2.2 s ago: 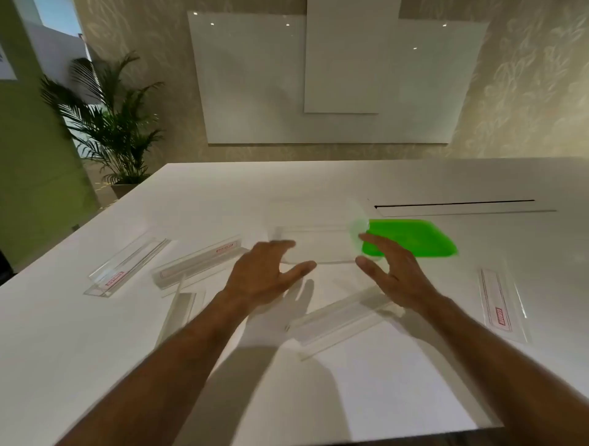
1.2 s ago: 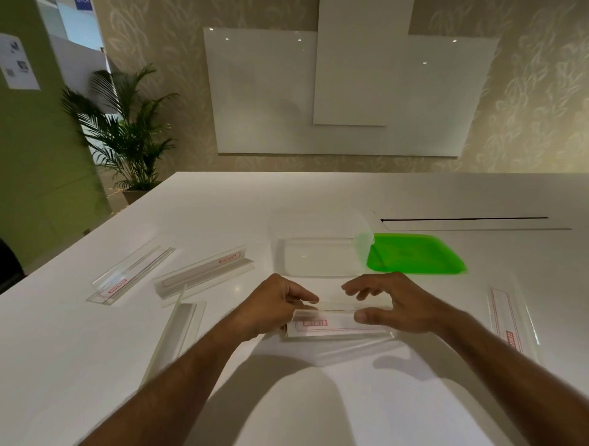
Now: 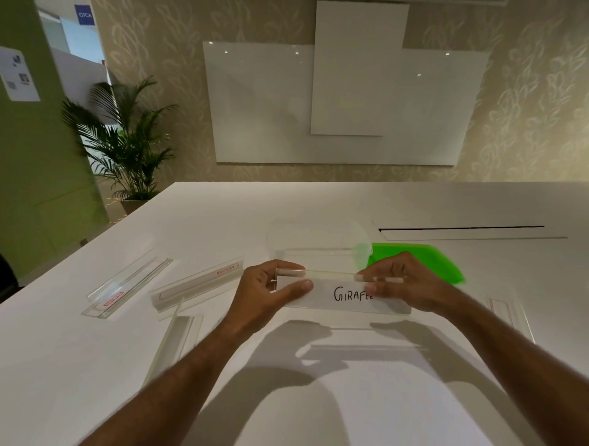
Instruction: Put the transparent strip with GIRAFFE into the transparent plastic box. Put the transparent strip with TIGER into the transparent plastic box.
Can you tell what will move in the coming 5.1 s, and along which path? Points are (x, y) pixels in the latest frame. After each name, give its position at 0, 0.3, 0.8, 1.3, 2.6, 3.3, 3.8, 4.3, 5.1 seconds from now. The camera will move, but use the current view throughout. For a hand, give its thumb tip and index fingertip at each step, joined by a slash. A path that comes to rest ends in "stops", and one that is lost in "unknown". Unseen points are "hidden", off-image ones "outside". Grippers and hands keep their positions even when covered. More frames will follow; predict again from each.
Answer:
transparent strip labelled GIRAFFE: (342, 293) (340, 284) (321, 232) (316, 240) (318, 267) stops
transparent strip labelled TIGER: (508, 313) (508, 313) (508, 313) (508, 313) (508, 313) (508, 313) (508, 313) (508, 313) (524, 327)
left hand: (307, 282)/(304, 273) (309, 281)/(301, 265) (303, 237)/(298, 225) (296, 246)/(293, 237) (312, 226)/(305, 208) (322, 242)/(292, 200) (364, 252)/(335, 208) (430, 271)/(398, 221) (545, 354)/(502, 353)
right hand: (362, 290)/(359, 280) (361, 295)/(354, 275) (341, 242)/(336, 223) (337, 246)/(333, 239) (321, 218)/(329, 200) (334, 247)/(358, 206) (389, 263)/(417, 224) (451, 277)/(488, 238) (517, 310)/(523, 308)

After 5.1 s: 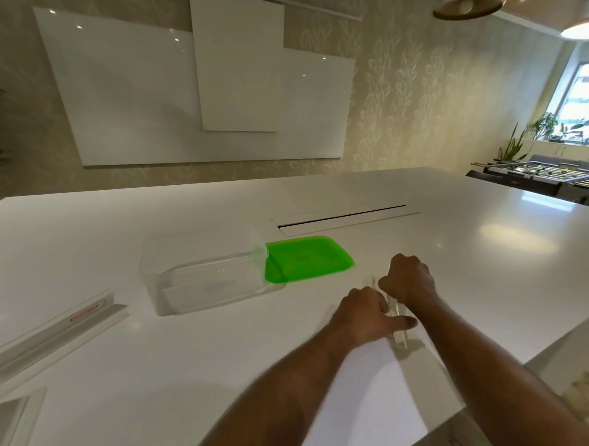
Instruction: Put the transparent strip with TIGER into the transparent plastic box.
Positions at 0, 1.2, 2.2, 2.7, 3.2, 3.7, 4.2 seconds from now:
transparent strip labelled TIGER: (394, 313) (311, 297) (267, 270) (225, 237) (210, 244) (209, 263) (209, 268)
left hand: (414, 320)/(386, 327) (265, 285)/(281, 288) (240, 284)/(227, 256) (194, 250)/(188, 238) (179, 252)/(174, 237) (180, 271)/(176, 252) (182, 277)/(179, 258)
right hand: (392, 285)/(396, 282) (333, 310)/(327, 271) (283, 279)/(282, 253) (242, 242)/(240, 221) (233, 242)/(225, 232) (231, 262)/(224, 250) (231, 266)/(224, 251)

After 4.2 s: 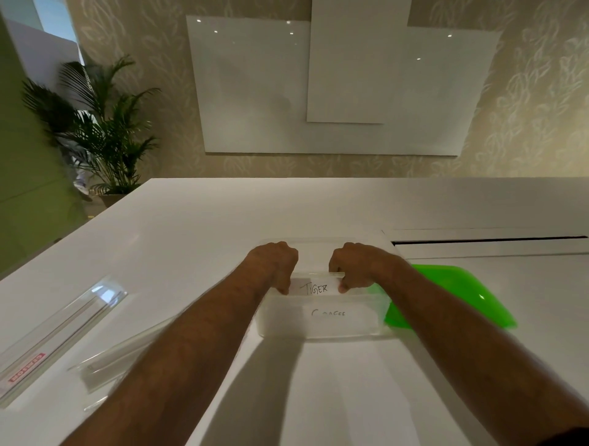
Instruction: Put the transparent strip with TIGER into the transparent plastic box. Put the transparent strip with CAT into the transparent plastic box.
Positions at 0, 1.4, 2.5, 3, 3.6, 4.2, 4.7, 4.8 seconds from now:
transparent strip labelled CAT: (120, 357) (120, 357) (120, 357) (131, 353) (128, 337) (115, 362) (121, 339) (126, 332)
left hand: (285, 292)/(283, 268) (310, 276)/(270, 217) (159, 311)/(116, 262) (147, 337)/(136, 328) (130, 314)/(140, 297) (128, 297)/(142, 312) (128, 319)/(130, 251) (138, 336)/(131, 248)
right hand: (339, 290)/(331, 267) (321, 266)/(357, 211) (188, 299)/(204, 241) (188, 319)/(183, 306) (190, 298)/(177, 284) (191, 323)/(187, 279) (211, 284)/(216, 255) (217, 277)/(224, 249)

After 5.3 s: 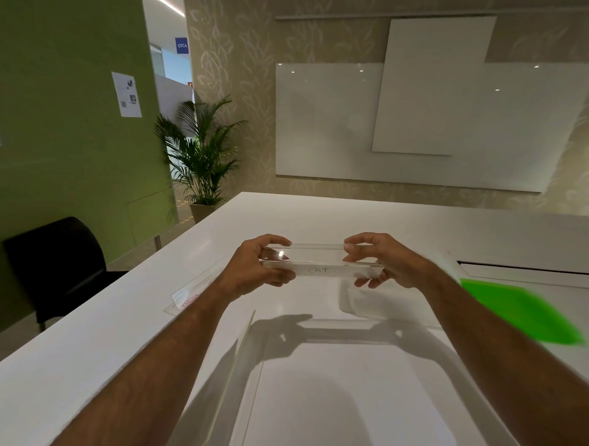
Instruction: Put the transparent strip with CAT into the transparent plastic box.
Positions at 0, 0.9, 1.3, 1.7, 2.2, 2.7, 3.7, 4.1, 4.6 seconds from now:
transparent strip labelled CAT: (321, 262) (359, 259) (386, 254) (398, 261) (398, 276) (394, 293) (397, 299) stops
left hand: (291, 279)/(290, 246) (327, 264)/(319, 242) (352, 258)/(343, 254) (363, 261)/(357, 257) (364, 275)/(359, 266) (361, 297)/(357, 284) (379, 257)/(360, 224) (368, 274)/(340, 230) (328, 284)/(295, 238)
right hand: (346, 249)/(343, 244) (390, 270)/(389, 244) (414, 271)/(413, 245) (429, 277)/(433, 269) (433, 287)/(428, 274) (433, 277)/(427, 282) (391, 253)/(408, 222) (374, 270)/(396, 230) (330, 281)/(347, 238)

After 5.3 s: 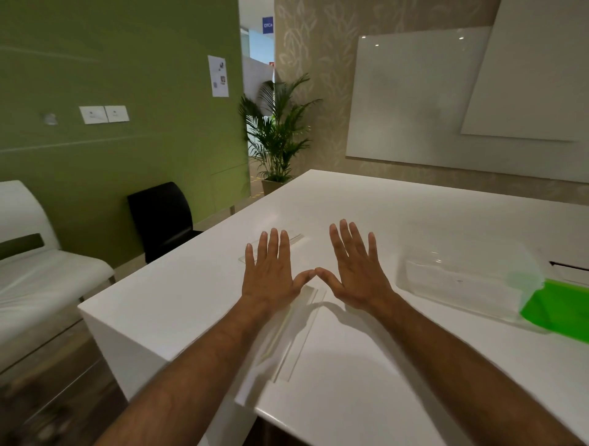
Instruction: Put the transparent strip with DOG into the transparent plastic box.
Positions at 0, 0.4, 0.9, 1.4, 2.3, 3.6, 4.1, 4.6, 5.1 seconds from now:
transparent strip labelled DOG: (291, 331) (291, 331) (304, 300) (309, 293) (339, 272) (449, 241) (466, 242) (458, 255) (452, 267)
left hand: (313, 269)/(282, 231) (314, 287)/(286, 279) (305, 286)/(302, 285) (322, 277)/(316, 281) (315, 246)/(324, 266) (416, 235)/(407, 217) (433, 240)/(429, 225) (425, 251)/(423, 235) (418, 263)/(422, 244)
right hand: (317, 267)/(330, 227) (310, 285)/(301, 271) (331, 277)/(325, 277) (346, 278)/(349, 244) (367, 282)/(365, 250) (490, 249)/(486, 231) (503, 249)/(501, 237) (491, 262)/(492, 248) (482, 277)/(483, 262)

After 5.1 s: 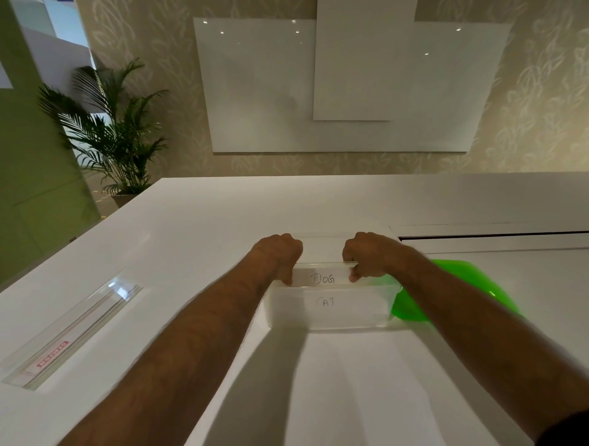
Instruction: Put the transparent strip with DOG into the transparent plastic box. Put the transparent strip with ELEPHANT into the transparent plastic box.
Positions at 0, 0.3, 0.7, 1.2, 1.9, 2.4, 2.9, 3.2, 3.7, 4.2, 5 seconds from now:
transparent strip labelled ELEPHANT: (72, 333) (72, 333) (72, 333) (72, 333) (72, 333) (72, 333) (72, 333) (72, 333) (58, 323) (61, 343) (98, 353)
left hand: (289, 284)/(289, 258) (290, 281)/(289, 258) (307, 244)/(298, 216) (303, 254)/(270, 203) (235, 284)/(195, 226) (162, 298)/(112, 242) (108, 320)/(55, 272) (85, 330)/(63, 298) (60, 317)/(63, 319) (57, 315)/(72, 319) (60, 287)/(91, 312)
right hand: (351, 279)/(349, 261) (349, 278)/(344, 257) (329, 235)/(334, 213) (310, 248)/(342, 196) (248, 272)/(283, 212) (177, 292)/(208, 224) (119, 315)/(136, 252) (104, 315)/(107, 270) (90, 310)/(84, 287) (124, 324)/(99, 290) (161, 330)/(157, 294)

